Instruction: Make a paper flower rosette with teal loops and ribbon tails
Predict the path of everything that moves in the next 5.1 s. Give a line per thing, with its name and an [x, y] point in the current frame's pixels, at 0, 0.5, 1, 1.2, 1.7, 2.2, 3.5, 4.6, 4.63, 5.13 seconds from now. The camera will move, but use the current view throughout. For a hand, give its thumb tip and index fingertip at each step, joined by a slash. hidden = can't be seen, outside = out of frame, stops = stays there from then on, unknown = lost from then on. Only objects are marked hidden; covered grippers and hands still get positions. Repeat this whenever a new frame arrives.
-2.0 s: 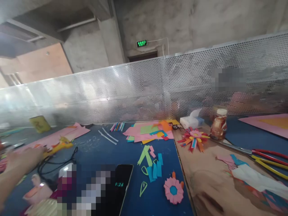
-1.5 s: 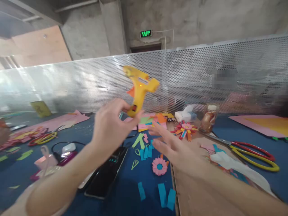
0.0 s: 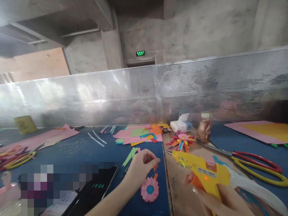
small orange paper petal: [156, 167] [154, 163] [157, 157] [158, 159] [160, 160] stops
left hand: [159, 159]/[155, 160] [156, 155]/[153, 153] [155, 153]/[151, 149] [155, 155]/[150, 147] [156, 158]/[151, 147] stops

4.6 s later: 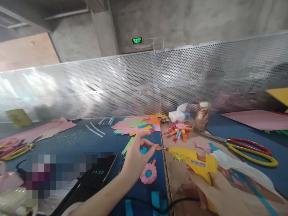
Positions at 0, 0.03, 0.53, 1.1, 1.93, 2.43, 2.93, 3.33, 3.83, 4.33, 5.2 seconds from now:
yellow hot glue gun: [197, 163] [197, 163] [197, 163] [197, 165] [117, 116] [84, 97] [84, 136] stops
small orange paper petal: [159, 148] [159, 148] [159, 148] [159, 149] [111, 135] [119, 143] [125, 148] [153, 164] [163, 166] [166, 158] [167, 153]
pink paper rosette with teal center: [148, 173] [148, 173] [148, 173] [148, 173] [148, 173] [148, 173] [148, 173] [148, 173] [148, 173] [148, 176] [157, 164]
left hand: [155, 145]/[150, 135] [155, 145]/[150, 135] [155, 144]/[149, 134] [155, 145]/[150, 135] [111, 117]/[127, 115] [62, 199]/[115, 176] [125, 142]/[131, 134] [153, 159]/[150, 146] [157, 158]/[154, 155] [153, 172]/[149, 164] [161, 163]/[156, 157]
right hand: [190, 169]/[204, 194] [190, 169]/[205, 195] [190, 167]/[203, 196] [187, 172]/[193, 187] unknown

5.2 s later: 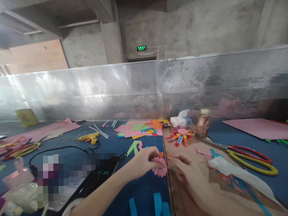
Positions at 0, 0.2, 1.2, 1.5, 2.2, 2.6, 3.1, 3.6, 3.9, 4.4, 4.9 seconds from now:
left hand: [164, 166]/[159, 160] [165, 164]/[160, 160] [166, 161]/[160, 159] stops

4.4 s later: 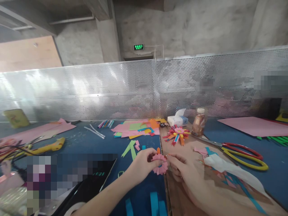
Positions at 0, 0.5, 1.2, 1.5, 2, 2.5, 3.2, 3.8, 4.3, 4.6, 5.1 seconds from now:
small orange paper petal: [166, 157] [165, 157] [166, 157] [166, 157] [166, 156] [166, 156] [163, 148] [170, 157] [167, 165] [167, 162] hidden
pink paper rosette with teal center: [159, 164] [159, 164] [159, 164] [159, 164] [160, 164] [160, 163] [157, 156] [162, 155] [160, 156] [159, 153] [161, 155]
left hand: [163, 161]/[157, 160] [162, 161]/[158, 159] [163, 161]/[159, 159] [162, 161]/[158, 159] [162, 161]/[158, 162] [163, 160]/[159, 161] [160, 153]/[157, 151] [149, 138]/[157, 147] [160, 150]/[158, 147] [160, 149]/[157, 145] [161, 151]/[158, 147]
right hand: [167, 154]/[169, 160] [167, 154]/[170, 161] [167, 154]/[169, 161] [167, 154]/[169, 160] [167, 155]/[169, 161] [167, 155]/[170, 160] [164, 154]/[165, 159] [172, 156]/[169, 155] [171, 154]/[167, 150] [167, 155]/[166, 162] [164, 159]/[162, 159]

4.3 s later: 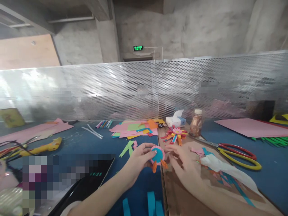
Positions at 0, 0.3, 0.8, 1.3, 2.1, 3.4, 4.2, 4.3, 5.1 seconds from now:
small orange paper petal: [164, 164] [164, 162] hidden hidden [166, 171] stops
left hand: [157, 150]/[156, 147] [157, 148]/[154, 145] [158, 151]/[155, 147] [159, 153]/[156, 148] [160, 156]/[158, 150] stops
right hand: [169, 154]/[164, 150] [164, 155]/[163, 162] [162, 159]/[159, 159] [162, 161]/[161, 160] [163, 164]/[160, 164] stops

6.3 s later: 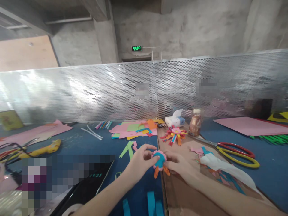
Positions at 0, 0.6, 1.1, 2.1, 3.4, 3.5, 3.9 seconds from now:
small orange paper petal: [166, 171] [165, 164] [164, 146] [166, 152] [165, 172] stops
pink paper rosette with teal center: [159, 159] [159, 158] [158, 153] [158, 156] [155, 173] stops
left hand: [160, 156]/[157, 151] [158, 152]/[155, 147] [151, 142]/[156, 152] [156, 154]/[154, 158] [152, 158]/[148, 168] [147, 152]/[146, 159] [143, 150]/[142, 147]
right hand: [162, 163]/[161, 165] [166, 157]/[161, 156] [164, 154]/[162, 156] [167, 149]/[169, 157] unknown

